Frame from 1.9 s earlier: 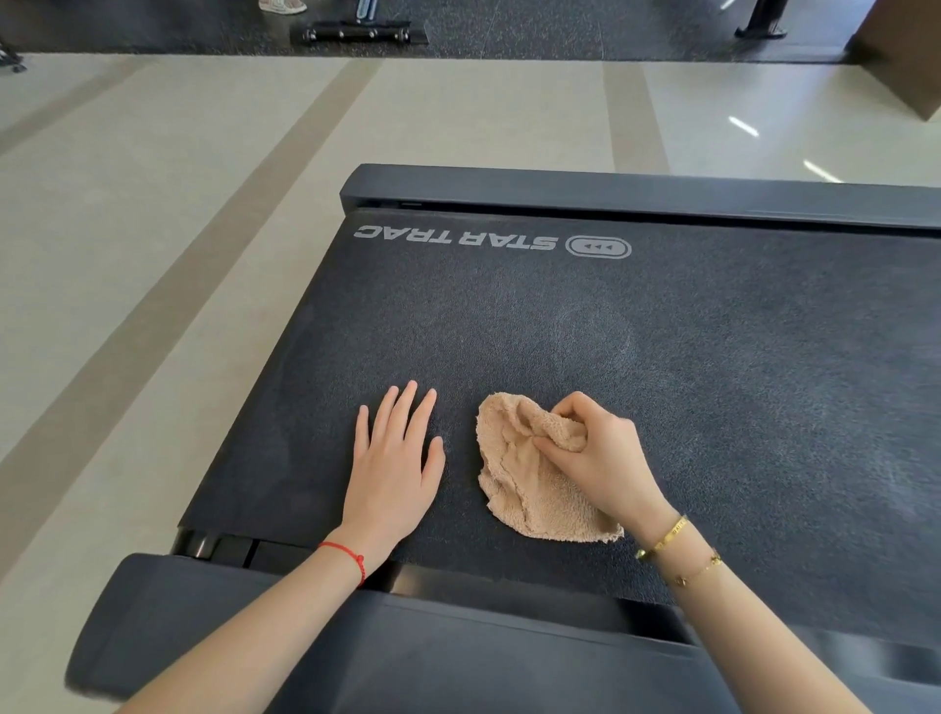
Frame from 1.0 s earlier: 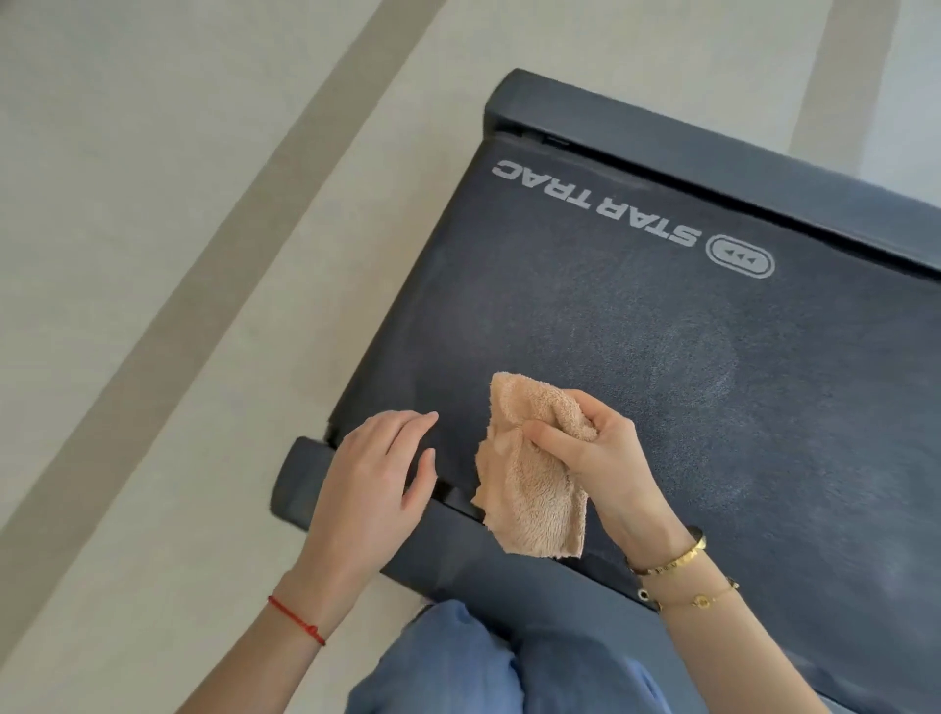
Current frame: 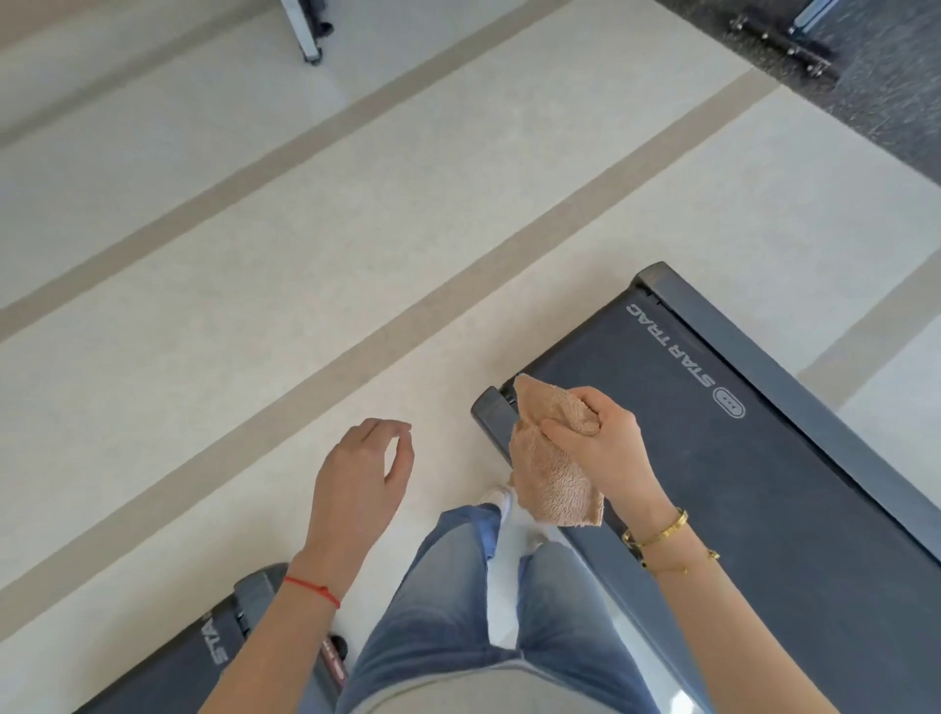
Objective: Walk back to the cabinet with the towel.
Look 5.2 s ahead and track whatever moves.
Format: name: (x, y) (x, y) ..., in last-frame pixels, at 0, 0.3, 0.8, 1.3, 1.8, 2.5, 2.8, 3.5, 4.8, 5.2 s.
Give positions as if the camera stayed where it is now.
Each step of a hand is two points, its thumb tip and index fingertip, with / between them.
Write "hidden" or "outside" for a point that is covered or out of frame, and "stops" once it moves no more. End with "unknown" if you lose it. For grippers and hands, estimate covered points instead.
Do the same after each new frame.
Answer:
tan towel: (554, 455) (571, 529) (493, 613) (188, 607) outside outside outside outside outside outside
left hand: (400, 442)/(406, 433) (377, 535)/(390, 529) outside/(309, 700) outside outside outside outside outside outside outside
right hand: (543, 420)/(549, 401) (555, 484)/(560, 462) (458, 580)/(457, 564) (147, 586)/(140, 572) outside outside outside outside outside outside

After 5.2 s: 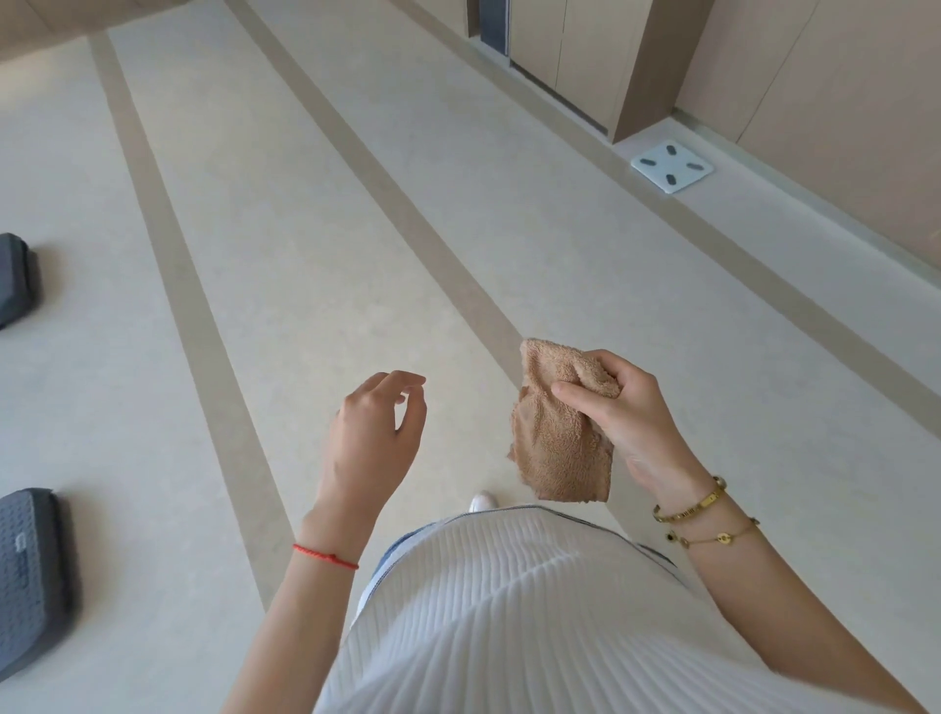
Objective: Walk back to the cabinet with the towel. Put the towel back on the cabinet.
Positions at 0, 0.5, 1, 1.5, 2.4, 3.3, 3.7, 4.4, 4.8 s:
tan towel: (562, 424) (593, 218) (653, 68) (620, 9) outside outside outside outside outside
left hand: (410, 393)/(422, 385) (479, 184)/(485, 188) (556, 54)/(560, 59) (542, 1)/(546, 5) outside outside outside outside outside
right hand: (552, 389)/(561, 379) (591, 203)/(599, 196) (646, 61)/(652, 54) (617, 6)/outside outside outside outside outside outside

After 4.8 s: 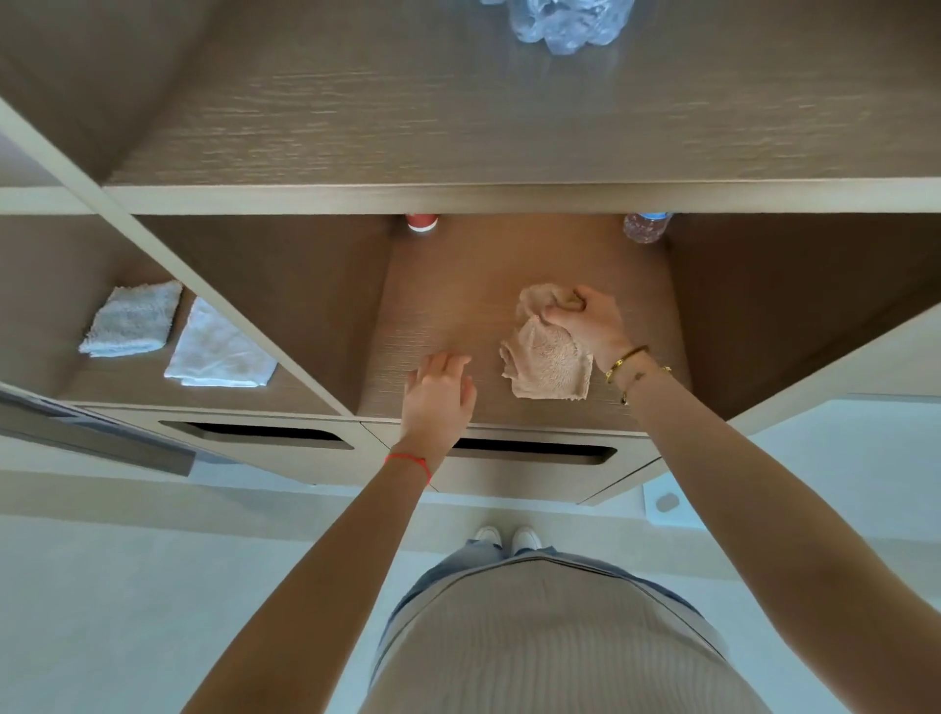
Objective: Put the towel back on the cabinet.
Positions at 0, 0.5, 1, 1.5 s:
right hand: (540, 315)/(555, 309) (552, 368)/(564, 322) (537, 379)/(541, 328) (539, 369)/(572, 321)

